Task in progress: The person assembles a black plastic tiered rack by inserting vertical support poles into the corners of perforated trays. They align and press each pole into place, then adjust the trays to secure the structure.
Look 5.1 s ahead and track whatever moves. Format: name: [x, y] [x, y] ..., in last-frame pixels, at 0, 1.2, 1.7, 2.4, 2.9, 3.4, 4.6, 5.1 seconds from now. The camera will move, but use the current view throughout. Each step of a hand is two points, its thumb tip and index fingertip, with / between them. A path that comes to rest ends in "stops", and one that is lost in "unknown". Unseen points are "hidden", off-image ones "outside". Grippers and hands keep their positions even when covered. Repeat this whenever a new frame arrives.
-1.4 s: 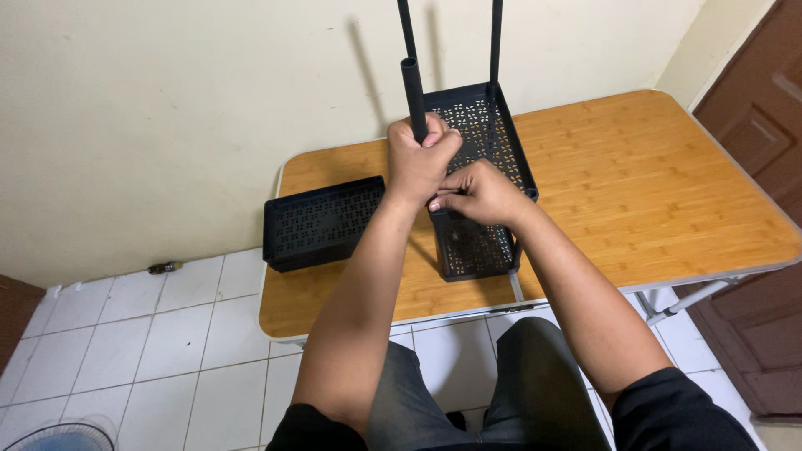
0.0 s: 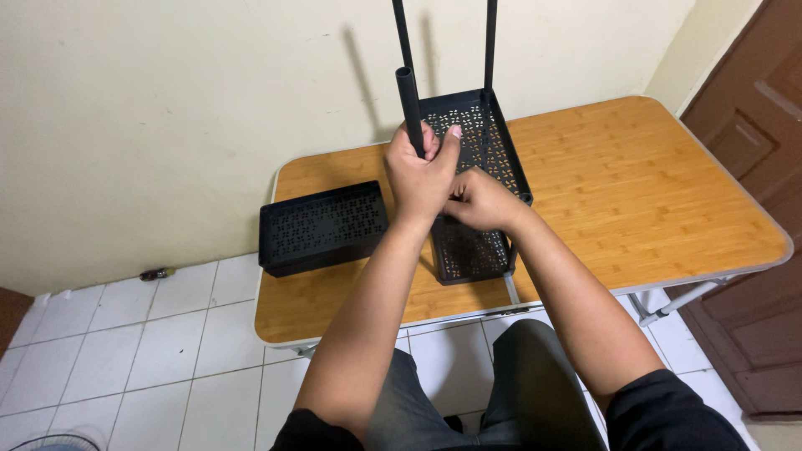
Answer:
left hand: [455, 130]/[431, 149] [414, 118]/[432, 120] [430, 121]/[442, 106] [463, 121]/[435, 142] [456, 133]/[427, 146] [432, 118]/[434, 124] [442, 128]/[433, 104] [437, 130]/[426, 118]
right hand: [443, 206]/[441, 207] [436, 212]/[437, 187] [439, 199]/[436, 159] [438, 197]/[433, 194] [432, 202]/[433, 183] [436, 199]/[439, 182] [431, 199]/[437, 182] [434, 203]/[432, 185]

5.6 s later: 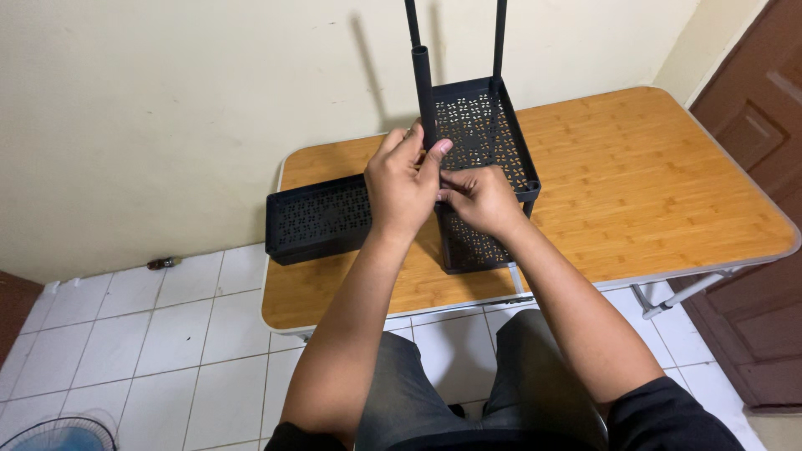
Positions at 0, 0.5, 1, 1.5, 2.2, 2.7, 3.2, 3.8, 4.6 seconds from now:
left hand: [448, 141]/[430, 122] [446, 146]/[438, 121] [451, 158]/[427, 150] [449, 159]/[444, 147] [454, 157]/[426, 154] [451, 163]/[446, 129] [454, 160]/[426, 153] stops
right hand: [440, 194]/[436, 176] [432, 194]/[441, 177] [444, 195]/[442, 188] [438, 196]/[440, 183] [448, 190]/[443, 189] [440, 194]/[444, 183] [447, 194]/[452, 183] [443, 196]/[438, 184] [443, 196]/[439, 189]

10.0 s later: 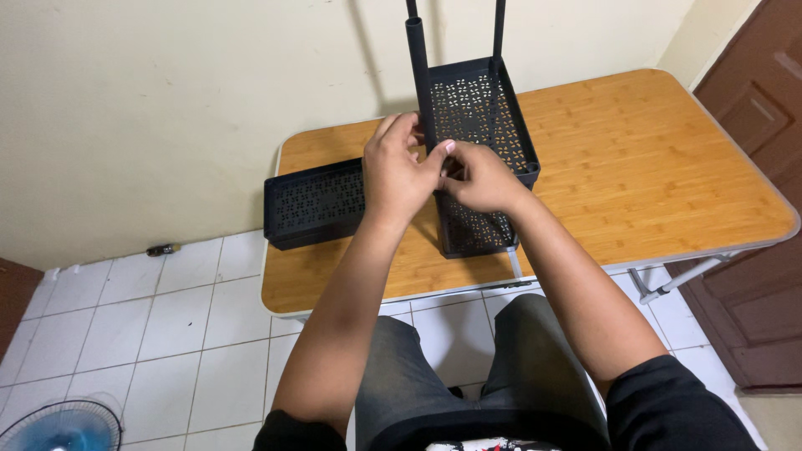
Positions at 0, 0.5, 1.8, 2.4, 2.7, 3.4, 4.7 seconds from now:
black plastic support pole: [425, 98] [424, 99] [419, 102] [424, 105] [422, 106] [423, 103] [408, 130]
black tiered rack with poles: [481, 138] [480, 137] [476, 136] [477, 138] [477, 138] [477, 138] [469, 174]
left hand: [449, 142]/[428, 119] [440, 137]/[432, 130] [433, 142]/[419, 119] [439, 145]/[427, 124] [439, 148]/[423, 119] [431, 143]/[428, 113] [359, 119]/[362, 112]
right hand: [441, 182]/[443, 163] [435, 176]/[436, 170] [437, 178]/[442, 167] [438, 177]/[443, 171] [440, 181]/[440, 163] [437, 179]/[448, 168] [481, 142]/[470, 128]

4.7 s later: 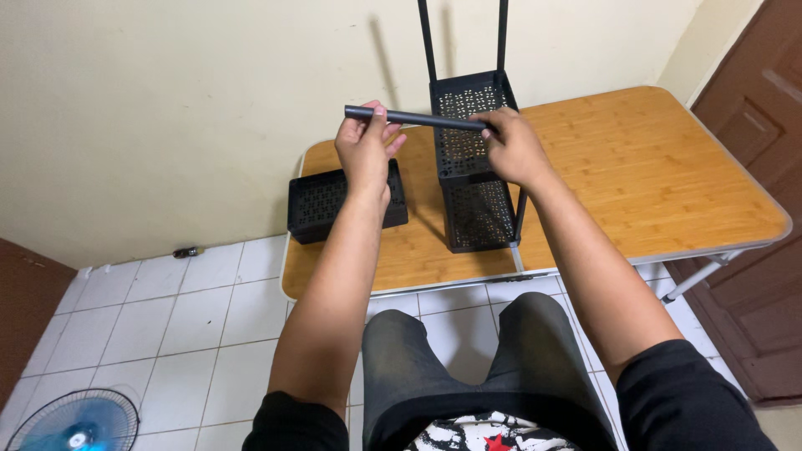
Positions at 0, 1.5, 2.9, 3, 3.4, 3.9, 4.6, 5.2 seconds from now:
black plastic support pole: [420, 119] [326, 165] [339, 215] [339, 216] [336, 205] stops
black tiered rack with poles: [477, 153] [477, 153] [477, 153] [477, 153] [477, 153] [477, 153] [460, 153] [461, 156]
left hand: [378, 109]/[381, 105] [257, 186]/[253, 190] [300, 219]/[295, 223] [300, 218]/[293, 222] [296, 210]/[290, 214] [320, 196]/[303, 185] [448, 168]/[456, 157] [437, 171]/[450, 161]
right hand: [485, 133]/[475, 121] [396, 144]/[393, 138] [382, 206]/[377, 201] [382, 207]/[378, 204] [381, 202]/[375, 193] [367, 208]/[357, 194] [473, 146]/[481, 124] [477, 149]/[487, 126]

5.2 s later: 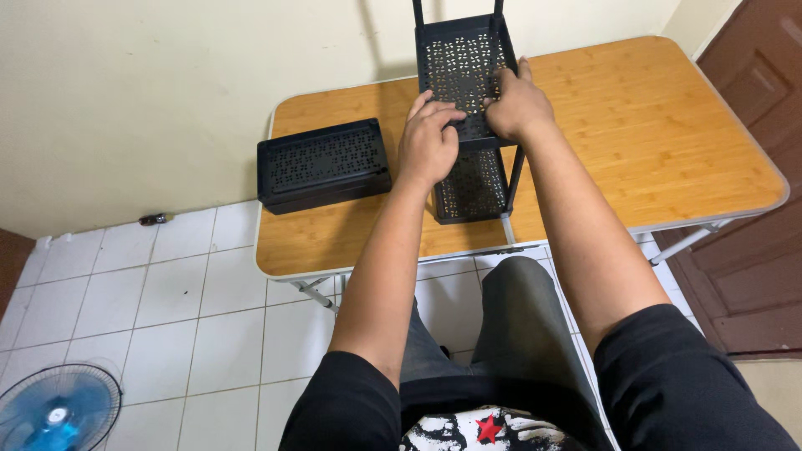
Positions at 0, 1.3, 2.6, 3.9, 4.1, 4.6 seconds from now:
left hand: [445, 128]/[460, 117] [469, 127]/[469, 137] [529, 147]/[519, 133] [396, 106]/[396, 85] [422, 114]/[418, 96] [470, 117]/[453, 105]
right hand: [489, 102]/[500, 74] [489, 97]/[491, 76] [457, 131]/[440, 110] [518, 125]/[488, 121] [531, 102]/[502, 101] [534, 113]/[511, 61]

